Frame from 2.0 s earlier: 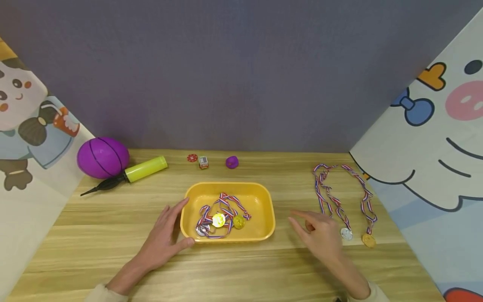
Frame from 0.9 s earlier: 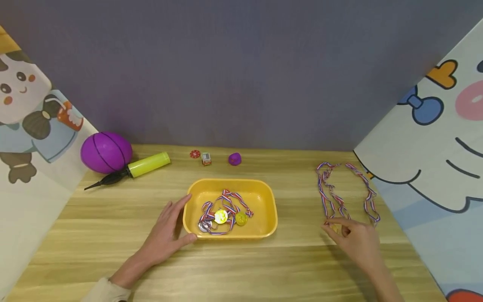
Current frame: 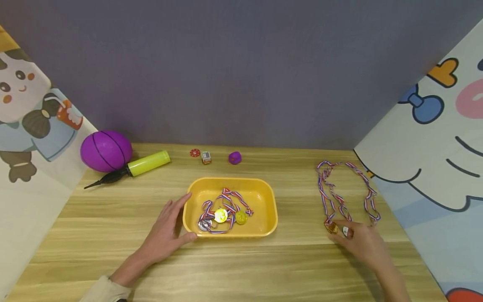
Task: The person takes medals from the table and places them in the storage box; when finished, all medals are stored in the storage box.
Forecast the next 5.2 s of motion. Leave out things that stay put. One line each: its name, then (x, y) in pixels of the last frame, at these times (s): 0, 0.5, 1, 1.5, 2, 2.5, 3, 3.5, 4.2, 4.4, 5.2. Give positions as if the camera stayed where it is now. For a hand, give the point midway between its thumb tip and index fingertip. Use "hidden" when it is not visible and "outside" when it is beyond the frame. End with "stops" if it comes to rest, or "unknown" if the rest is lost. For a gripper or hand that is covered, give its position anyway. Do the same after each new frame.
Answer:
bronze medal with striped ribbon: (333, 228) (327, 227) (333, 217) (335, 189) (332, 167) (323, 157) (321, 158) (328, 149) (326, 130) (325, 124) (272, 161)
right hand: (334, 230) (329, 230) (334, 217) (337, 190) (334, 168) (325, 157) (324, 158) (331, 150) (330, 130) (331, 123) (272, 161)

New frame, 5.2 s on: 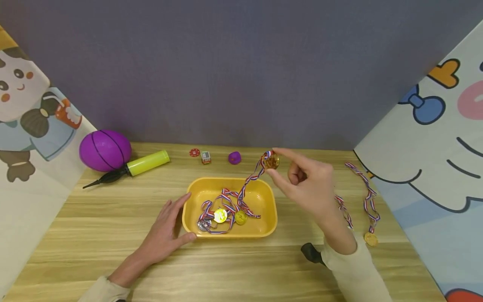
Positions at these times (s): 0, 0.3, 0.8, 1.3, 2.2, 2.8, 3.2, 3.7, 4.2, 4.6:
bronze medal with striped ribbon: (272, 162) (259, 179) (252, 203) (253, 214) (254, 224) stops
right hand: (272, 161) (260, 181) (251, 207) (255, 219) (264, 213) (289, 214) (308, 213) (331, 219) (352, 225) (352, 235)

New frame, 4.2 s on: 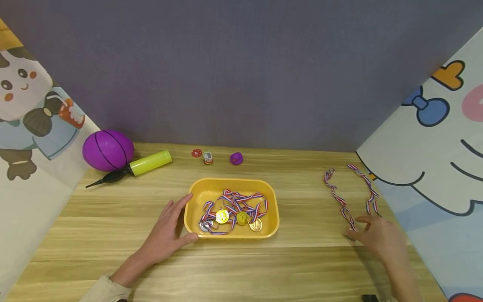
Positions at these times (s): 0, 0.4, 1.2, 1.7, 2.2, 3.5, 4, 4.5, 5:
silver medal with striped ribbon: (350, 233) (350, 233) (338, 225) (337, 225) (337, 214) (331, 195) (322, 185) (313, 172) (291, 163)
right hand: (354, 227) (355, 237) (339, 227) (340, 227) (341, 217) (330, 191) (324, 186) (316, 174) (295, 163)

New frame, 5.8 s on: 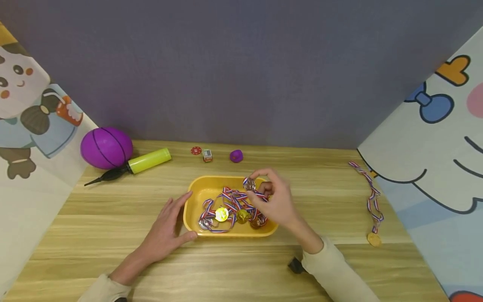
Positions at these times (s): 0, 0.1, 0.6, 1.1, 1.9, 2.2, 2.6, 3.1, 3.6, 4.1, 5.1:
silver medal with striped ribbon: (250, 185) (248, 189) (252, 198) (258, 205) stops
golden-bronze medal with striped ribbon: (374, 239) (374, 239) (374, 239) (374, 239) (374, 239) (374, 239) (374, 239) (374, 239) (374, 239) (374, 239) (374, 229)
right hand: (251, 187) (250, 191) (253, 201) (258, 209) (285, 194) (300, 201) (324, 210) (357, 214) (372, 229) (378, 243) (374, 230)

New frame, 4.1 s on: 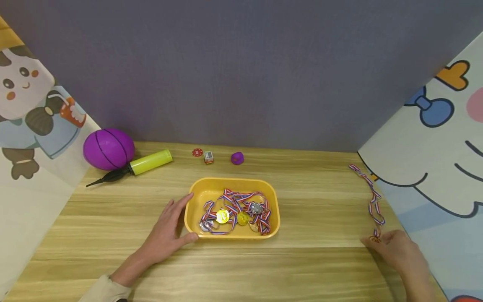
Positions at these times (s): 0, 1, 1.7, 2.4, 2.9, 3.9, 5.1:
golden-bronze medal with striped ribbon: (375, 242) (374, 232) (377, 204) (370, 192) (351, 184) (318, 182) (291, 172)
right hand: (378, 246) (375, 233) (382, 205) (378, 187) (355, 184) (319, 182) (293, 171)

